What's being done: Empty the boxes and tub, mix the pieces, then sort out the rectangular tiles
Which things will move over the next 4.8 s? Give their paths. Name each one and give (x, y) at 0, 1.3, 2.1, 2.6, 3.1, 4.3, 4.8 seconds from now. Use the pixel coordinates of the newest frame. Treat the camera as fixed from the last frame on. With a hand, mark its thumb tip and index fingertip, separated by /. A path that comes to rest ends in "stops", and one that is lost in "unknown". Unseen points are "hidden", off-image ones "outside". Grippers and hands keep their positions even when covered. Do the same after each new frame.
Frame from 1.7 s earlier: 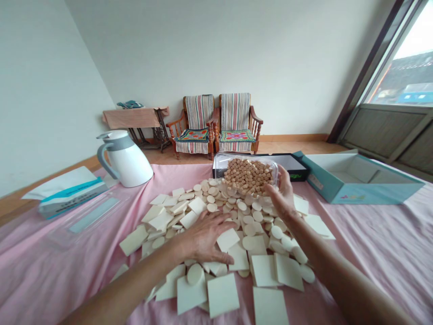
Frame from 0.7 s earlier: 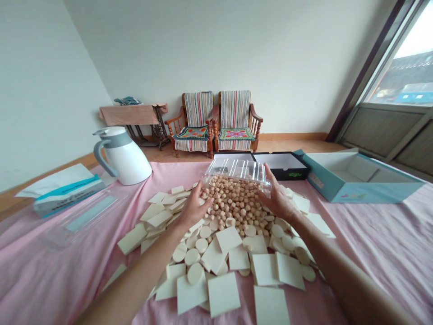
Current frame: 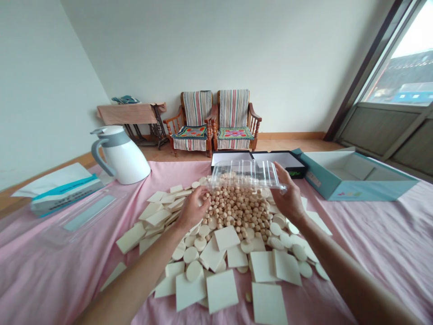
clear plastic tub: (244, 176) (233, 177) (200, 168) (187, 165) stops
pile of wooden tiles, discs and beads: (223, 235) (223, 235) (223, 235) (223, 235) (223, 228) stops
left hand: (210, 199)/(210, 191) (198, 185)/(201, 182) unknown
right hand: (271, 185)/(275, 163) (267, 191)/(268, 173) (264, 191)/(262, 183) (266, 193)/(261, 186) (247, 205)/(246, 186) (245, 214)/(238, 203) (245, 214)/(238, 203)

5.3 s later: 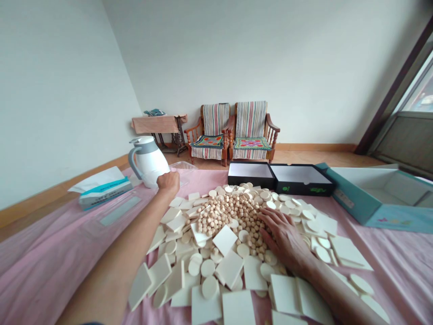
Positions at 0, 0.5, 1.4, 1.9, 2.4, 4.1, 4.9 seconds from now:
pile of wooden tiles, discs and beads: (238, 239) (239, 241) (240, 243) (241, 247) (236, 248) (237, 235) (238, 238)
left hand: (184, 179)/(180, 174) (224, 228)/(226, 208) (239, 229)/(240, 214) (269, 279)/(272, 251) outside/(262, 312) (232, 198)/(229, 188) (235, 187)/(234, 184)
right hand: (263, 229)/(257, 217) (251, 234)/(248, 208) (242, 241)/(235, 231) (293, 231)/(288, 233) (242, 217)/(245, 197) (250, 204)/(248, 186) (253, 192)/(249, 187)

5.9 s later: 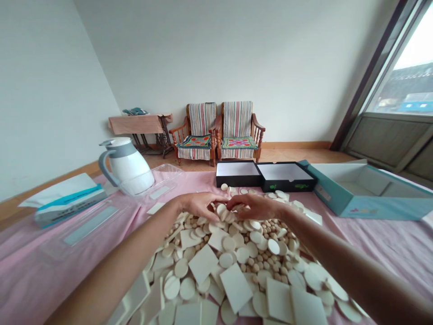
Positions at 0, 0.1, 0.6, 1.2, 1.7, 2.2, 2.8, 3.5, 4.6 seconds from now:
left hand: (222, 224)/(234, 207) (219, 227)/(230, 209) (171, 252)/(182, 212) (208, 230)/(211, 203) (218, 213)/(210, 187) outside/(241, 305) outside/(260, 284) (242, 257)/(242, 246) outside
right hand: (238, 218)/(228, 210) (249, 218)/(238, 209) (321, 246)/(308, 206) (283, 222)/(280, 196) (241, 205)/(236, 187) outside/(265, 310) outside/(258, 294) (260, 264)/(238, 241) (334, 273)/(301, 227)

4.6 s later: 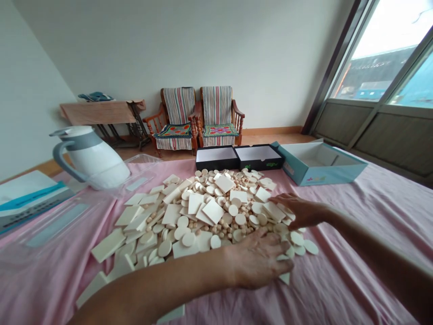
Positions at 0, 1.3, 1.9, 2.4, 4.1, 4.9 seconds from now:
left hand: (282, 275)/(291, 266) (234, 202)/(238, 197) (172, 206)/(175, 194) (206, 253)/(213, 229) (203, 237)/(205, 214) (210, 252)/(207, 213)
right hand: (290, 228)/(269, 199) (236, 185)/(239, 185) (253, 174)/(257, 171) unknown

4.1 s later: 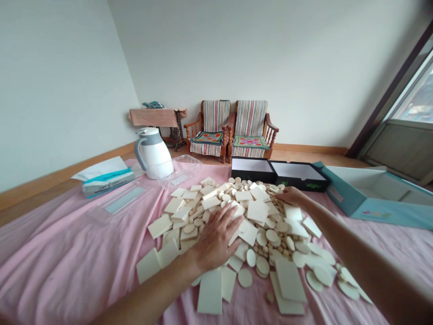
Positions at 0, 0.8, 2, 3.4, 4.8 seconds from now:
left hand: (240, 240)/(244, 219) (250, 256)/(247, 219) (252, 234)/(259, 218) (277, 231)/(279, 230) (278, 276)/(275, 274)
right hand: (275, 197)/(281, 199) (262, 189)/(256, 184) (251, 179)/(253, 175) unknown

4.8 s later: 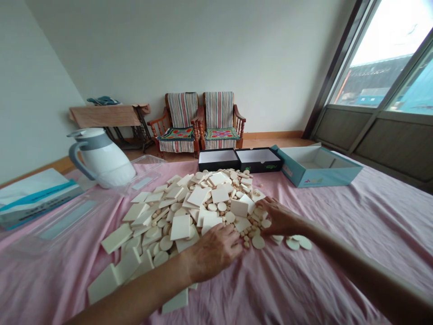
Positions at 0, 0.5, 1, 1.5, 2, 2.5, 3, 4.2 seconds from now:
left hand: (238, 254)/(236, 253) (234, 253)/(235, 248) (212, 212)/(212, 215) (211, 214)/(212, 215) (212, 213)/(216, 205) (212, 211)/(216, 204) (246, 238)/(254, 217) (199, 192)/(196, 177)
right hand: (264, 233)/(255, 207) (255, 217)/(255, 203) (224, 179)/(226, 173) (238, 171)/(243, 177) (225, 174)/(227, 176) (238, 177)/(236, 177) (257, 207)/(246, 186) (226, 184)/(225, 169)

